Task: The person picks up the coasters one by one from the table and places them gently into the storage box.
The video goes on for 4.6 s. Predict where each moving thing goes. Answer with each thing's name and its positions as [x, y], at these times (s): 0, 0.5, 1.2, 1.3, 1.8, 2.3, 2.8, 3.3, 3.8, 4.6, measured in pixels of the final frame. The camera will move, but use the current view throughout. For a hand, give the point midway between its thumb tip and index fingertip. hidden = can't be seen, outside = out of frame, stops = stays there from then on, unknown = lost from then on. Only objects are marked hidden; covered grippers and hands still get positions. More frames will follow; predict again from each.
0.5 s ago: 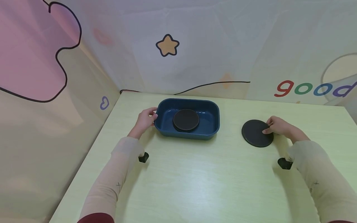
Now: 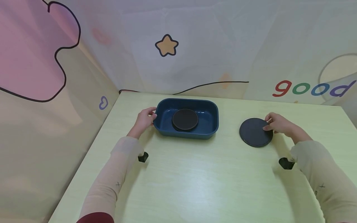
round black coaster: [256, 133] [256, 133] [244, 119] [242, 119] [227, 115] [210, 112] [198, 113] [189, 114] [185, 116] [186, 118]
right hand: [260, 124] [260, 122] [252, 112] [250, 111] [235, 108] [220, 106] [209, 107] [200, 109] [196, 111] [196, 113]

